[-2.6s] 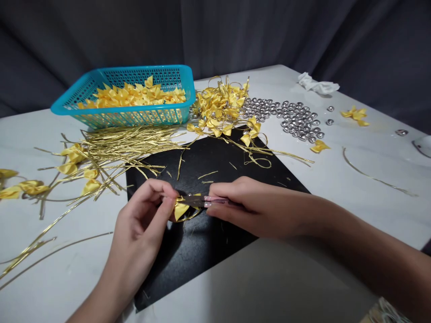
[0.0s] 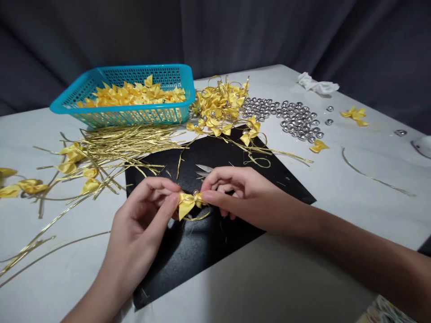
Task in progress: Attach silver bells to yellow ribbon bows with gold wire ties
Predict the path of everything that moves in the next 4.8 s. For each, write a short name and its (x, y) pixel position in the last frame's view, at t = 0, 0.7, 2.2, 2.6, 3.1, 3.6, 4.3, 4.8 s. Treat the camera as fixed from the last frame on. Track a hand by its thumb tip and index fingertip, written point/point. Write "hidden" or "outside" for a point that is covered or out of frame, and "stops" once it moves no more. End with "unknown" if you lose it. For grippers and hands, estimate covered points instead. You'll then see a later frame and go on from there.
yellow ribbon bow with silver bell and gold tie: (190, 202) (197, 200) (195, 199) (198, 195) (197, 201) stops
pink thread snips: (207, 169) (207, 169) (207, 169) (207, 169) (207, 169) (207, 169) (207, 169) (219, 170)
left hand: (184, 190)/(179, 190) (187, 195)/(179, 192) (184, 198)/(175, 197) (181, 201)/(169, 202) (190, 198)/(178, 200) (187, 194)/(192, 198) (193, 200)/(192, 209) (192, 200)/(194, 205)
right hand: (196, 204)/(204, 201) (204, 198)/(206, 182) (203, 206)/(216, 187) (205, 199)/(219, 182) (201, 207)/(215, 188) (203, 206)/(216, 188) (209, 181)/(216, 176) (221, 172)/(224, 171)

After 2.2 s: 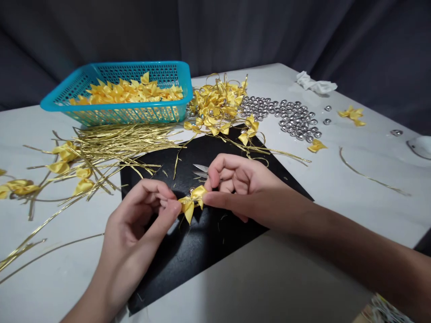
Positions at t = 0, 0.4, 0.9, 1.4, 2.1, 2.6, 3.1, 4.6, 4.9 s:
yellow ribbon bow with silver bell and gold tie: (192, 200) (195, 196) (194, 201) (191, 201) (192, 198) (192, 198) (191, 197) (179, 201) (180, 198)
pink thread snips: (203, 170) (203, 170) (203, 170) (203, 170) (203, 170) (217, 170) (218, 160) (210, 197) (210, 199)
left hand: (180, 199)/(172, 198) (178, 202)/(165, 203) (186, 199)/(175, 200) (183, 194)/(188, 198) (190, 201)/(189, 209) (189, 201)/(190, 205) (187, 199)/(187, 206) (174, 199)/(177, 209) (174, 200)/(177, 208)
right hand: (200, 207)/(214, 187) (202, 200)/(216, 182) (198, 209)/(212, 189) (200, 208)/(214, 189) (206, 181)/(213, 176) (219, 171)/(222, 171) (210, 167)/(218, 173) (207, 207)/(231, 215) (208, 209)/(232, 215)

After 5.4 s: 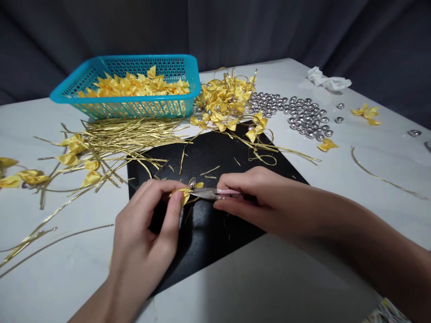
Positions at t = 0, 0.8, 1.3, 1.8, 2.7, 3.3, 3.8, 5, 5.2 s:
yellow ribbon bow with silver bell and gold tie: (188, 192) (189, 193) (190, 192) (190, 192) (192, 198) (189, 195) (189, 192) (200, 177) (205, 176)
pink thread snips: (220, 194) (221, 195) (221, 194) (220, 197) (221, 194) (221, 194) (221, 194) (216, 163) (216, 163)
left hand: (182, 193)/(188, 195) (185, 193)/(188, 196) (188, 195)/(188, 193) (187, 194)/(188, 195) (191, 196)/(192, 200) (189, 190)/(189, 197) (189, 191)/(189, 196) (178, 184)/(163, 186) (183, 187)/(168, 190)
right hand: (215, 204)/(242, 210) (216, 204)/(242, 212) (216, 202)/(240, 210) (216, 208)/(242, 212) (217, 204)/(243, 209) (217, 202)/(241, 210) (217, 201)/(241, 209) (216, 171)/(223, 180) (222, 164)/(226, 174)

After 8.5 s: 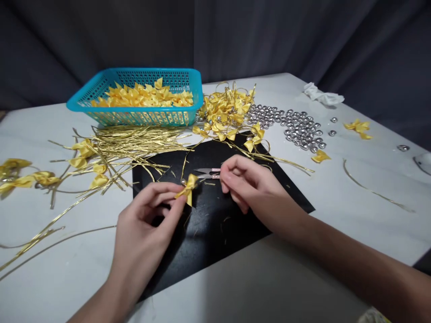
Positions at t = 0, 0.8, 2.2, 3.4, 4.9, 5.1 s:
yellow ribbon bow with silver bell and gold tie: (189, 188) (204, 207) (202, 203) (201, 225) (212, 217) (215, 223)
left hand: (189, 196)/(183, 193) (201, 202)/(197, 199) (198, 197)/(196, 209) (171, 186)/(169, 206) (190, 194)/(189, 182) (190, 197)/(188, 189)
right hand: (216, 171)/(221, 185) (203, 201)/(199, 203) (194, 214)/(201, 193) (202, 218)/(196, 221) (203, 197)/(192, 196) (202, 196)/(197, 204)

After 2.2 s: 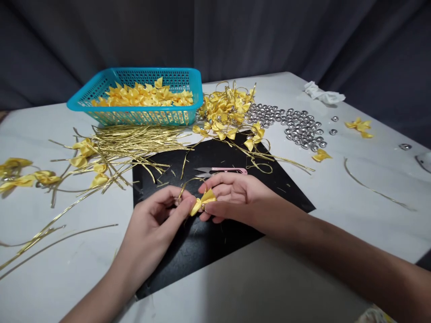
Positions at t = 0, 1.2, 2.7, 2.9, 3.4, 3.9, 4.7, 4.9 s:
yellow ribbon bow with silver bell and gold tie: (202, 202) (201, 224) (212, 215) (215, 221) (213, 210) (199, 199) (201, 199) (201, 203)
left hand: (198, 196)/(196, 208) (171, 185)/(169, 204) (190, 192)/(189, 181) (190, 195)/(188, 188) (199, 201)/(200, 183) (193, 195)/(188, 189) (196, 195)/(183, 186) (197, 197)/(181, 189)
right hand: (194, 213)/(201, 192) (202, 216)/(196, 219) (203, 195)/(192, 195) (202, 195)/(197, 202) (212, 175)/(219, 200) (200, 194)/(209, 194) (188, 223)/(206, 209) (196, 222)/(214, 206)

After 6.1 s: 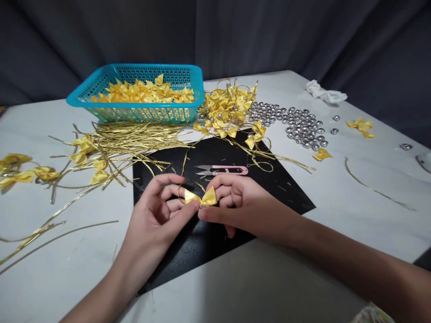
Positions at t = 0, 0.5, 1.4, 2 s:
yellow ribbon bow with silver bell and gold tie: (201, 198) (202, 199) (213, 209) hidden
left hand: (200, 199)/(182, 181) (203, 198)/(182, 181) (195, 201)/(190, 197) (200, 94)/(194, 104)
right hand: (192, 221)/(210, 198) (204, 220)/(209, 200) (204, 197)/(211, 189) (242, 185)/(235, 177)

